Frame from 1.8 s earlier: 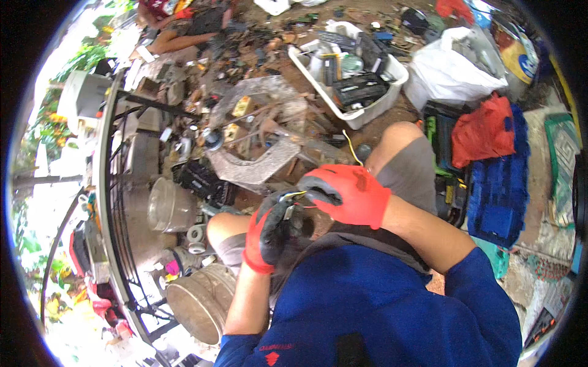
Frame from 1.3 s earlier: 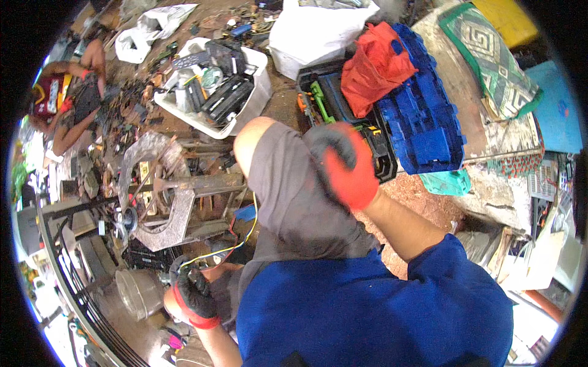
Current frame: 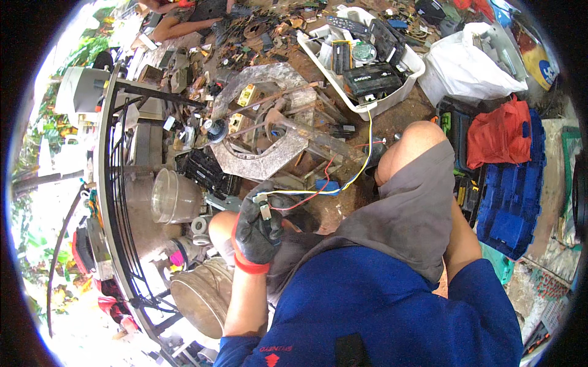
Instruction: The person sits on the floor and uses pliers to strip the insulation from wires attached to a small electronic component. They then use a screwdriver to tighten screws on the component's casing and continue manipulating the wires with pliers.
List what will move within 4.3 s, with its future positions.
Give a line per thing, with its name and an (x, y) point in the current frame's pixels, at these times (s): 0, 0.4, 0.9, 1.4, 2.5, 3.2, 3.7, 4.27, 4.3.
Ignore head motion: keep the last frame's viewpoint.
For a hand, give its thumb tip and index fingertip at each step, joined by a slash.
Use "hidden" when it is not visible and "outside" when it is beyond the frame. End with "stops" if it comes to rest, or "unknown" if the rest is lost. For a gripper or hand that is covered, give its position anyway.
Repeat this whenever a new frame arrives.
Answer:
small blue electronic component with wires: (263, 204) (261, 209) (248, 214) (233, 222) (234, 224) (240, 222) (242, 222) (246, 220) (247, 220)
long screwdriver with blue handle: hidden hidden (472, 158) (302, 227) (316, 221) (301, 221) (300, 220) (310, 214) (310, 213)
left hand: (251, 207)/(263, 185) (254, 212)/(255, 194) (244, 217)/(249, 200) (220, 226)/(232, 203) (234, 226)/(236, 205) (250, 235)/(228, 206) (250, 231)/(229, 208) (253, 238)/(236, 207) (253, 238)/(237, 207)
right hand: (430, 193)/(436, 188) (440, 185)/(443, 182) (471, 205)/(463, 179) (352, 260)/(338, 232) (362, 253)/(350, 228) (339, 244)/(330, 219) (338, 236)/(328, 221) (345, 233)/(335, 218) (345, 235)/(336, 220)

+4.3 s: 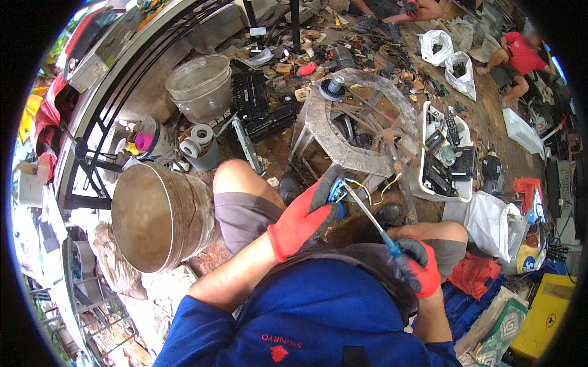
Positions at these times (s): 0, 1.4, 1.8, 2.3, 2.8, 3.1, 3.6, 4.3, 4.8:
small blue electronic component with wires: (337, 191) (328, 181) (328, 182) (340, 183) (339, 188) (337, 194) (350, 210) (357, 219) (350, 219)
long screwdriver with blue handle: (380, 229) (372, 222) (372, 226) (379, 226) (390, 225) (386, 230) (403, 204) (389, 198) (371, 198)
left hand: (330, 211)/(332, 171) (320, 201)/(316, 174) (321, 201)/(317, 173) (325, 190)/(329, 169) (332, 196)/(338, 182) (328, 206)/(333, 182) (340, 218)/(346, 199) (342, 225)/(349, 209) (341, 222)/(346, 214)
right hand: (400, 264)/(397, 250) (391, 258)/(393, 240) (388, 261)/(389, 242) (394, 256)/(392, 243) (397, 252)/(392, 242) (393, 255)/(389, 242) (375, 237)/(377, 219) (366, 231)/(371, 211) (355, 235)/(362, 215)

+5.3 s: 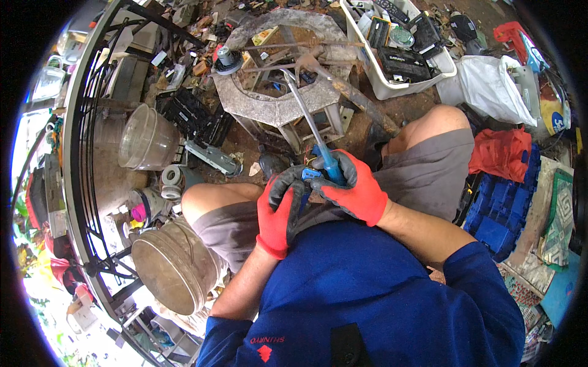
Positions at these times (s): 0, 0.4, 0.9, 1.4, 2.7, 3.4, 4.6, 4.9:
small blue electronic component with wires: (309, 178) (310, 177) (310, 178) (307, 180) (249, 178) (257, 180) (252, 178) (254, 183)
long screwdriver with blue handle: (319, 139) (324, 138) (324, 142) (319, 145) (342, 139) (337, 144) (332, 150) (314, 163)
left hand: (294, 189)/(299, 173) (299, 192)/(301, 171) (299, 193)/(299, 173) (302, 188)/(305, 175) (235, 177)/(247, 167) (240, 179)/(254, 168) (235, 177)/(251, 166) (232, 180)/(248, 160)
right hand: (319, 188)/(318, 163) (321, 184)/(320, 162) (325, 187)/(321, 164) (321, 192)/(318, 169) (337, 184)/(329, 160) (336, 185)/(327, 167) (333, 187)/(323, 169) (334, 192)/(322, 175)

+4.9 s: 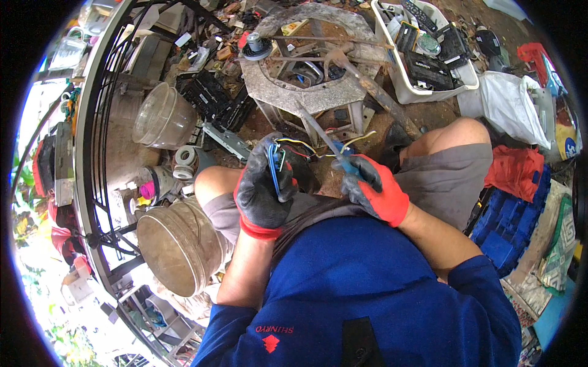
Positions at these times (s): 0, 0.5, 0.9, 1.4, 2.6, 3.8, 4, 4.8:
small blue electronic component with wires: (276, 164) (254, 145) (257, 148) (258, 149) (258, 150) (269, 146) (276, 144) (287, 140)
long screwdriver with blue handle: (336, 152) (317, 162) (316, 170) (316, 168) (316, 171) (332, 170) (336, 163) (335, 151)
left hand: (254, 159)/(272, 140) (233, 143)/(255, 131) (243, 144)/(263, 129) (245, 145)/(262, 131) (243, 145)/(263, 133) (260, 154)/(259, 130) (267, 153)/(268, 133) (282, 152)/(282, 136)
right hand: (352, 182)/(343, 165) (350, 201)/(333, 163) (349, 200)/(334, 167) (347, 199)/(334, 167) (348, 197)/(331, 168) (361, 188)/(355, 167) (358, 186)/(356, 163) (340, 166)/(339, 155)

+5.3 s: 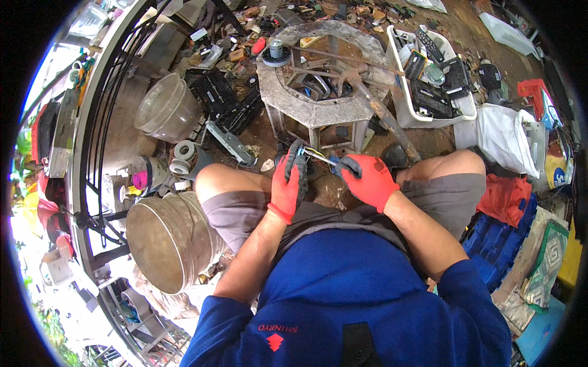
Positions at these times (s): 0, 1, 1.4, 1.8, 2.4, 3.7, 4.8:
small blue electronic component with wires: (302, 153) (305, 157) (307, 159) (302, 155) (282, 128) (272, 139) (277, 137)
long screwdriver with blue handle: (342, 168) (346, 169) (346, 170) (348, 171) (348, 162) (342, 160) (325, 172)
left hand: (296, 165)/(295, 150) (302, 164)/(302, 147) (300, 161)/(308, 151) (296, 150)/(299, 146) (280, 118)/(280, 102) (264, 136)/(273, 118) (271, 139)/(275, 118)
right hand: (343, 173)/(346, 165) (342, 175)/(346, 151) (341, 175)/(343, 153) (340, 175)/(344, 152) (341, 163)/(344, 151) (350, 187)/(340, 152) (345, 199)/(335, 168)

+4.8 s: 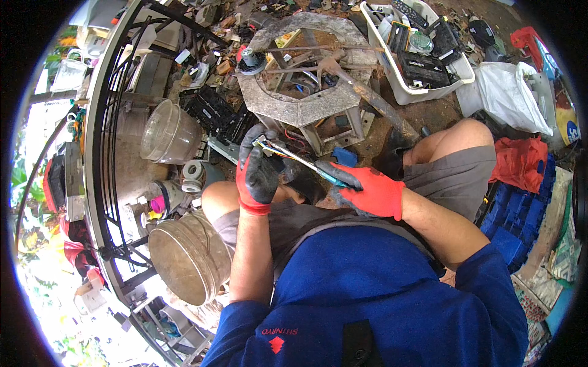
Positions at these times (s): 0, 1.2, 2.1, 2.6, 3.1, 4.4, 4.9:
small blue electronic component with wires: (263, 146) (272, 150) (275, 145) (281, 148) (285, 148) (299, 152) (312, 156)
long screwdriver with blue handle: (318, 171) (328, 174) (331, 161) (336, 163) (337, 164) (332, 161) hidden
left hand: (256, 150)/(258, 128) (270, 153)/(270, 133) (273, 145)/(273, 128) (281, 150)/(280, 133) (285, 152)/(285, 135) (298, 156)/(300, 139) (307, 167)/(302, 142)
right hand: (343, 194)/(328, 164) (343, 188)/(340, 190) (342, 167)/(343, 153) (339, 161)/(340, 155) (334, 163)/(338, 149) (327, 167)/(328, 156) (332, 164)/(327, 144)

